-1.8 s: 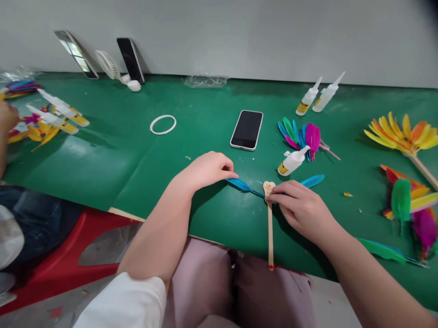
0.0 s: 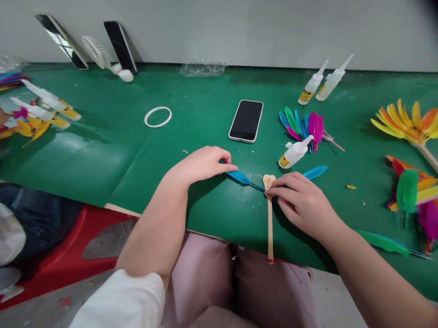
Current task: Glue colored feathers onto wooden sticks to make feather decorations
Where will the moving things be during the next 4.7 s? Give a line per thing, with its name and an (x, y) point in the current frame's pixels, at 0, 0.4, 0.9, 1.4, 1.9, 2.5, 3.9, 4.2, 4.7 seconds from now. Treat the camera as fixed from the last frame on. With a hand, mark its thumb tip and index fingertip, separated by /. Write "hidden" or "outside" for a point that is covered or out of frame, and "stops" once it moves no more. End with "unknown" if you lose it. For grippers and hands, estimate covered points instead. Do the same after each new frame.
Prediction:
blue feather: (313, 173) (314, 173) (295, 184) (322, 169) (320, 171) (319, 170) (322, 174) (321, 172) (317, 172)
blue feather: (239, 178) (239, 177) (236, 174) (222, 162) (223, 164) (225, 163) (224, 165) (222, 162) (221, 161)
left hand: (238, 169)/(226, 173) (239, 168)/(227, 173) (236, 151)/(232, 154) (265, 187)/(267, 189) (264, 187)/(266, 190) (261, 186)/(266, 192) (263, 187)/(267, 192) (261, 188)/(266, 183) (257, 185)/(257, 186)
right hand: (277, 194)/(265, 197) (277, 193)/(266, 196) (298, 185)/(286, 179) (287, 189)/(277, 189) (284, 190)/(274, 190) (287, 189)/(273, 190) (286, 190)/(273, 191) (283, 192)/(270, 189) (278, 194)/(266, 193)

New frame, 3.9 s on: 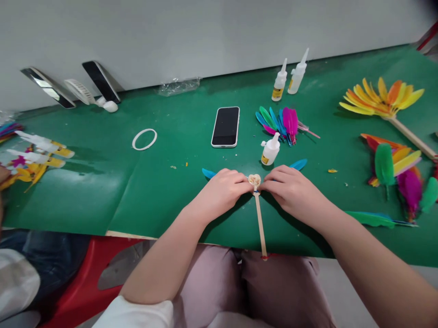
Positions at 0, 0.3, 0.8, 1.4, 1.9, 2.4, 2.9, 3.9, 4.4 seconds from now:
blue feather: (298, 165) (295, 164) (291, 164) (289, 163) (292, 159) (293, 161) stops
left hand: (247, 188)/(253, 192) (246, 189)/(250, 184) (242, 187)/(243, 187) (242, 187)/(242, 188) (247, 188)/(254, 190) stops
right hand: (269, 187)/(258, 189) (265, 189)/(254, 188) (261, 192)/(251, 193) (260, 191)/(250, 193) (268, 184)/(259, 179) (264, 187)/(260, 185) (266, 187)/(258, 188) (266, 186)/(259, 192) (268, 186)/(259, 192)

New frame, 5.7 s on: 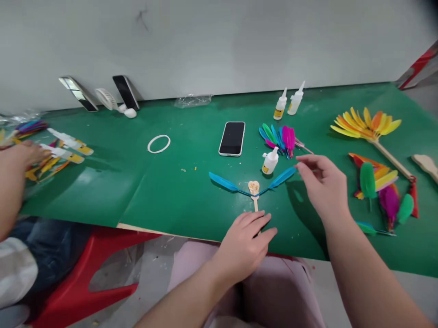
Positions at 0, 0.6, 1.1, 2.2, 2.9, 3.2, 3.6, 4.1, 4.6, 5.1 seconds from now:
blue feather: (283, 177) (287, 175) (289, 170) (271, 191) (250, 166) (252, 166) (254, 179) (256, 182) (261, 172) (263, 170)
white glue bottle with yellow label: (270, 162) (270, 162) (270, 162) (270, 162) (270, 163) (288, 142) (306, 141) (299, 146) (318, 146) (317, 151)
left hand: (268, 239)/(278, 231) (263, 229)/(270, 220) (262, 228)/(270, 221) (271, 184)/(269, 179) (249, 168)/(253, 174) (252, 171)/(255, 176) (257, 176)/(264, 181) (266, 176)/(264, 198) (258, 176)/(267, 202) (261, 175)/(274, 199)
right hand: (299, 165)/(297, 160) (265, 192)/(259, 192) (264, 190)/(264, 191) (270, 187)/(276, 186) (261, 173)/(261, 164) (280, 152)/(280, 150) (303, 140)/(304, 136) (303, 143)/(296, 139) (337, 142)/(313, 133) (332, 145)/(308, 142)

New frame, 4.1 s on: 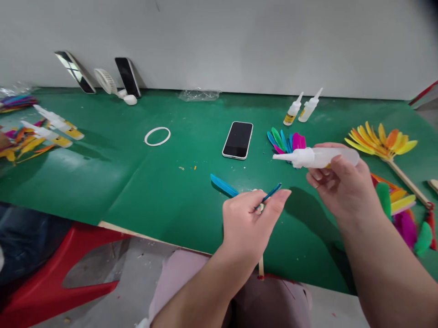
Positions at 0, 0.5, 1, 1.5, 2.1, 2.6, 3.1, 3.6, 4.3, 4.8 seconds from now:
blue feather: (268, 195) (275, 184) (277, 182) (277, 181) (273, 195) (288, 201) (300, 193) (298, 196) (295, 191) (279, 211)
white glue bottle with yellow label: (320, 158) (349, 161) (349, 167) (347, 167) (355, 173) (328, 186) (330, 186) (330, 187) (322, 185) (326, 180)
left hand: (284, 190)/(275, 214) (273, 189)/(279, 219) (275, 188)/(287, 217) (276, 188)/(285, 214) (281, 190)/(290, 196) (300, 199)/(307, 210) (297, 198)/(308, 211) (297, 197)/(308, 213) (294, 197)/(303, 207) (289, 191)/(299, 209)
right hand: (331, 156)/(319, 150) (389, 161)/(345, 145) (383, 165)/(342, 156) (383, 164)/(341, 155) (368, 156)/(352, 163) (297, 195)/(302, 190) (300, 190)/(303, 190) (302, 194)/(305, 192) (295, 191)/(301, 191) (299, 183)/(305, 185)

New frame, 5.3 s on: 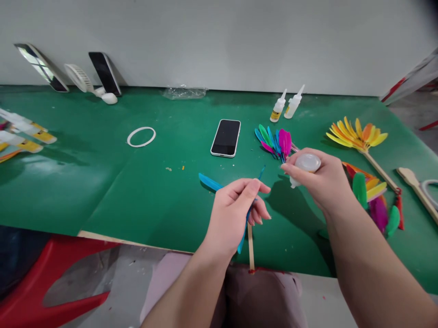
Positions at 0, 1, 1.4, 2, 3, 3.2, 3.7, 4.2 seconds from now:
blue feather: (249, 215) (263, 180) (266, 184) (271, 184) stops
white glue bottle with yellow label: (305, 165) (324, 155) (316, 157) (320, 153) (317, 153) stops
left hand: (258, 178)/(268, 192) (267, 188)/(270, 186) (271, 189)/(274, 188) (274, 192)/(279, 189) stops
right hand: (282, 167)/(289, 168) (320, 160)/(315, 136) (311, 160)/(309, 149) (330, 143)/(311, 145) (334, 140)/(310, 142) stops

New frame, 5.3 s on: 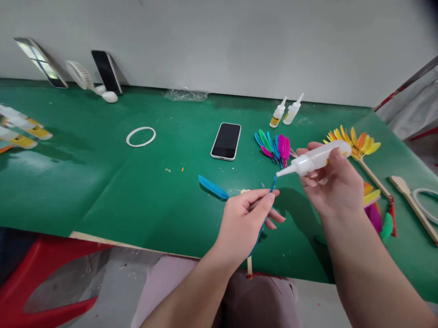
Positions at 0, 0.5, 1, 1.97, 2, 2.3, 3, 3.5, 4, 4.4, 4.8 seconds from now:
blue feather: (264, 223) (263, 224) (260, 225) (269, 191) (271, 189) (272, 189) (207, 191) (240, 194) (256, 176) (281, 207) (289, 194)
white glue bottle with yellow label: (317, 159) (323, 156) (318, 159) (316, 162) (318, 159) (318, 161) (332, 142) (279, 158) (276, 161) (272, 165) (272, 165)
left hand: (275, 194)/(281, 196) (274, 194)/(282, 198) (271, 192)/(283, 197) (274, 196)/(278, 195) (274, 196)/(278, 196) (275, 195)/(278, 195) (208, 172)/(207, 168) (234, 178)/(237, 175) (257, 201)/(269, 193) (264, 238)/(287, 245) (228, 204)/(247, 193)
right hand: (337, 148)/(313, 146) (343, 146)/(318, 145) (339, 148)/(315, 146) (334, 153)/(314, 146) (333, 153)/(314, 145) (334, 151)/(313, 146) (346, 139)/(335, 142) (277, 166)/(276, 156) (265, 171)/(270, 159) (292, 205)/(277, 202) (284, 194)/(284, 200)

